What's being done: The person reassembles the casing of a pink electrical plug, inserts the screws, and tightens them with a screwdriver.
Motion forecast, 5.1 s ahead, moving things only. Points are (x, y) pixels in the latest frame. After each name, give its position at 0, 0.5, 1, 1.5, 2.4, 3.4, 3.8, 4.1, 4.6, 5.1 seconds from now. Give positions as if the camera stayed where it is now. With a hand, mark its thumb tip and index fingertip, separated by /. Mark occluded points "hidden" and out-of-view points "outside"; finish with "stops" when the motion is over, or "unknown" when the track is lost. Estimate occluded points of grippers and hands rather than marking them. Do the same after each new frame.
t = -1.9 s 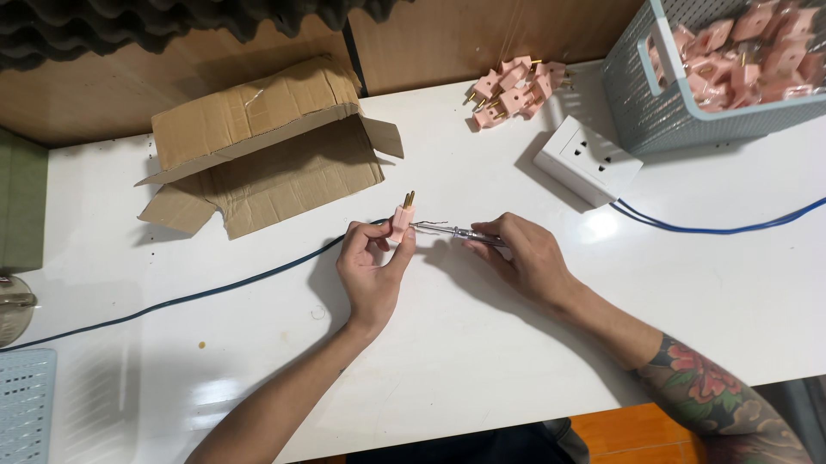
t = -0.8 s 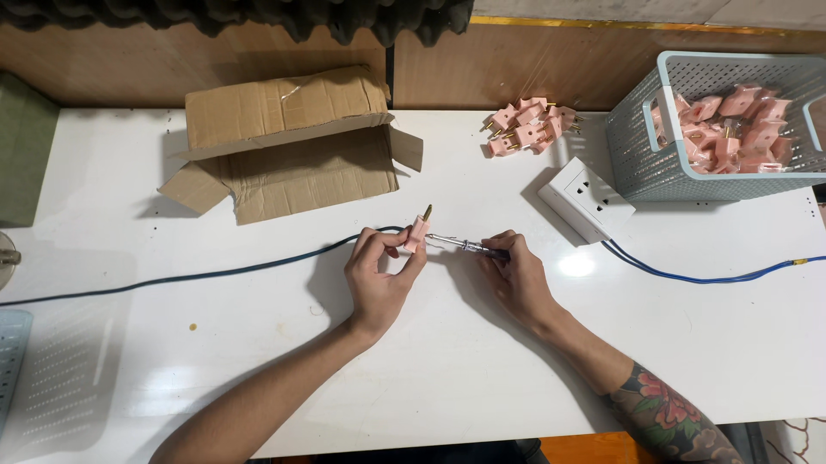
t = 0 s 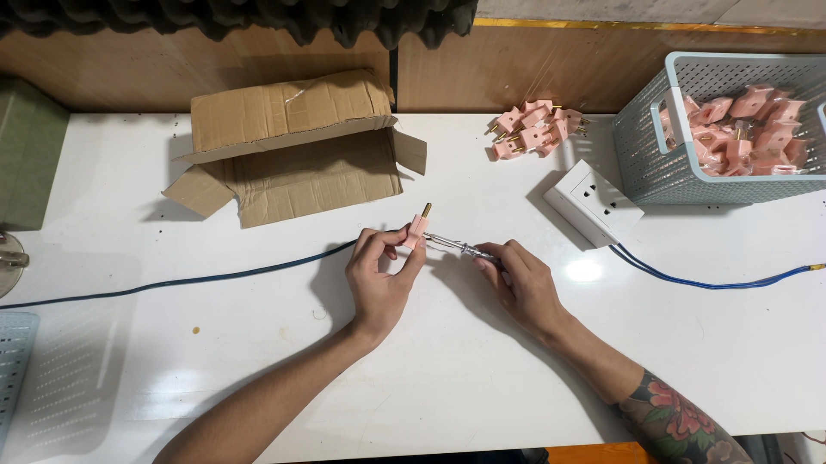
pink electrical plug: (417, 228) (415, 227) (419, 226) (423, 228) (433, 239) (448, 271) (446, 269) (448, 268) (443, 260) (440, 260)
clear-handled tester screwdriver: (467, 249) (465, 250) (467, 253) (470, 254) (469, 261) (483, 267) (478, 265) stops
left hand: (422, 243)/(408, 241) (418, 241)/(406, 236) (421, 242)/(409, 232) (422, 243)/(412, 225) (420, 249)/(419, 238) (432, 274)/(435, 277) (432, 272)/(433, 275) (433, 270)/(433, 274) (428, 264)/(427, 268) (426, 262)/(425, 265)

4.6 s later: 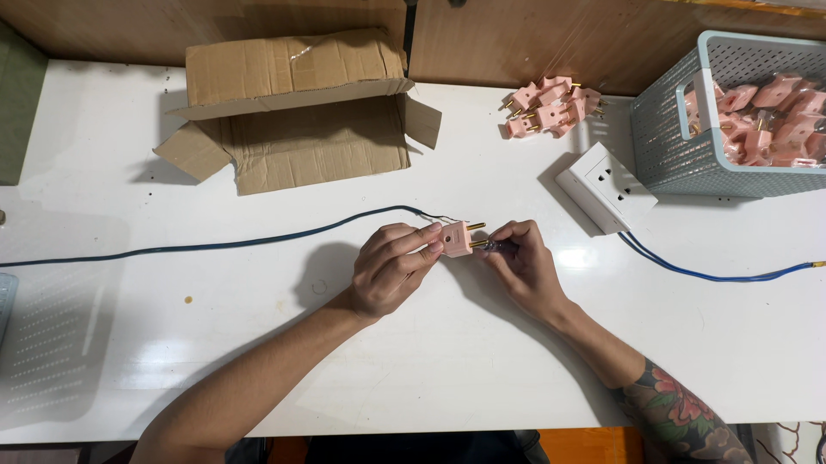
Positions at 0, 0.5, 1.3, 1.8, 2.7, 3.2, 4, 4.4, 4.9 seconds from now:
pink electrical plug: (456, 238) (452, 238) (452, 236) (453, 236) (451, 228) (449, 227) (371, 161) (339, 134) (358, 137)
clear-handled tester screwdriver: (490, 246) (485, 247) (479, 258) (487, 251) (475, 255) (478, 259) (521, 192) (516, 195) (514, 194)
left hand: (440, 242)/(440, 245) (437, 240)/(437, 242) (437, 238)/(437, 241) (442, 240)/(439, 242) (440, 236)/(437, 236) (437, 235)/(433, 234) (386, 169)/(361, 158) (357, 142)/(333, 131) (372, 106)/(352, 93)
right hand: (485, 255)/(494, 239) (484, 256)/(486, 242) (483, 260)/(470, 261) (483, 262)/(489, 251) (488, 261)/(476, 278) (489, 263)/(478, 288) (525, 203)/(519, 202) stops

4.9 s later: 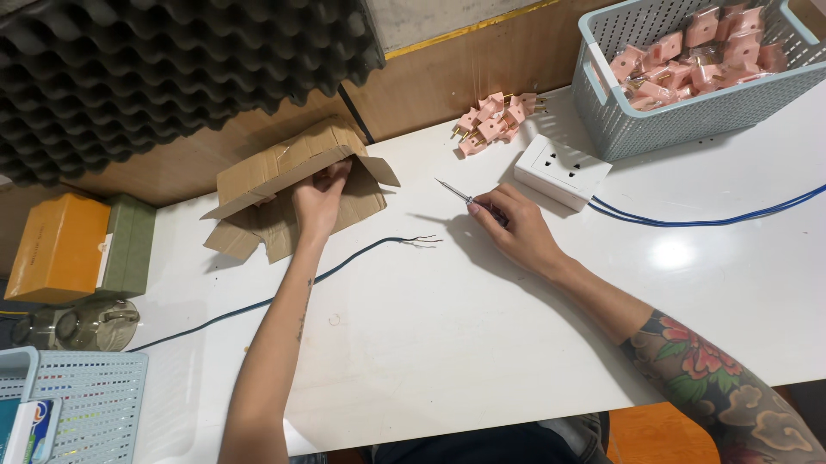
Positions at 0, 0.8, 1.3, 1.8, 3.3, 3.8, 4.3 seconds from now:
pink electrical plug: (337, 194) (358, 191) (388, 220) (408, 235) (389, 210) (354, 193) hidden
left hand: (348, 169)/(334, 165) (356, 203)/(343, 178) (385, 234)/(377, 200) (404, 256)/(397, 221) (372, 210)/(384, 198) (344, 196)/(349, 186) (341, 158)/(341, 151)

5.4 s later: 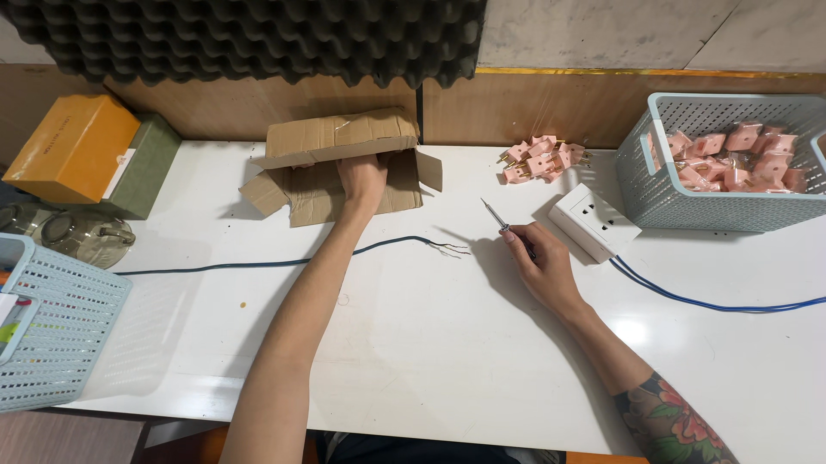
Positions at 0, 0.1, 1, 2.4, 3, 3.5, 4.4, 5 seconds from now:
left hand: (392, 144)/(370, 142) (393, 146)/(370, 145) (475, 284)/(472, 257) (473, 263)/(472, 260) (430, 247)/(419, 219) (426, 231)/(419, 231) (434, 241)/(431, 238) (435, 242)/(435, 238)
right hand: (507, 232)/(505, 238) (507, 232)/(505, 237) (503, 237)/(506, 227) (496, 233)/(507, 218) (495, 232)/(506, 218) (500, 233)/(501, 215) (476, 248)/(473, 239) (475, 250)/(473, 245)

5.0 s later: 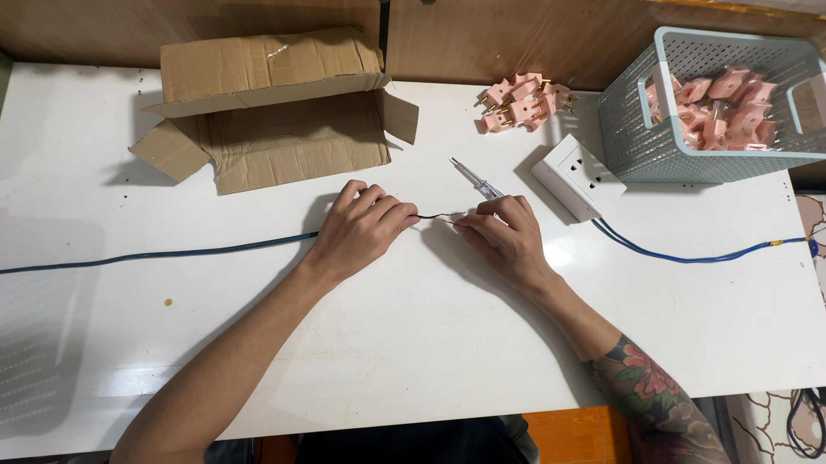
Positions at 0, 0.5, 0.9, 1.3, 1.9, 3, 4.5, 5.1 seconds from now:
left hand: (413, 215)/(412, 210) (413, 212)/(410, 208) (412, 211)/(410, 208) (411, 210)/(407, 209) (413, 211)/(408, 208) (412, 210)/(408, 210) (439, 235)/(437, 230) (437, 235)/(437, 233)

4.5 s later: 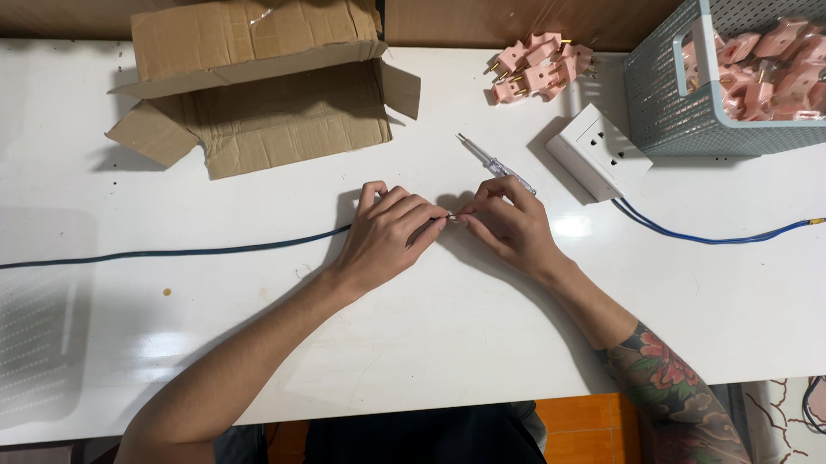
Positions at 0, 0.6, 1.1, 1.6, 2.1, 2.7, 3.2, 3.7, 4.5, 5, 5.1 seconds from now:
left hand: (444, 220)/(442, 214) (441, 220)/(442, 217) (439, 223)/(444, 219) (444, 224)/(442, 217) (447, 224)/(442, 224) (449, 227)/(443, 224) (449, 229)/(442, 229) (455, 236)/(447, 233) (452, 234)/(442, 238) (449, 223)/(441, 222) (451, 224)/(444, 223)
right hand: (464, 217)/(467, 209) (463, 221)/(464, 199) (460, 220)/(466, 215) (473, 217)/(471, 207) (464, 228)/(469, 223) (468, 226)/(465, 211) (464, 227)/(468, 223) (489, 214)/(484, 206) (466, 237)/(471, 234) (488, 250)/(478, 247) (430, 383)/(409, 387)

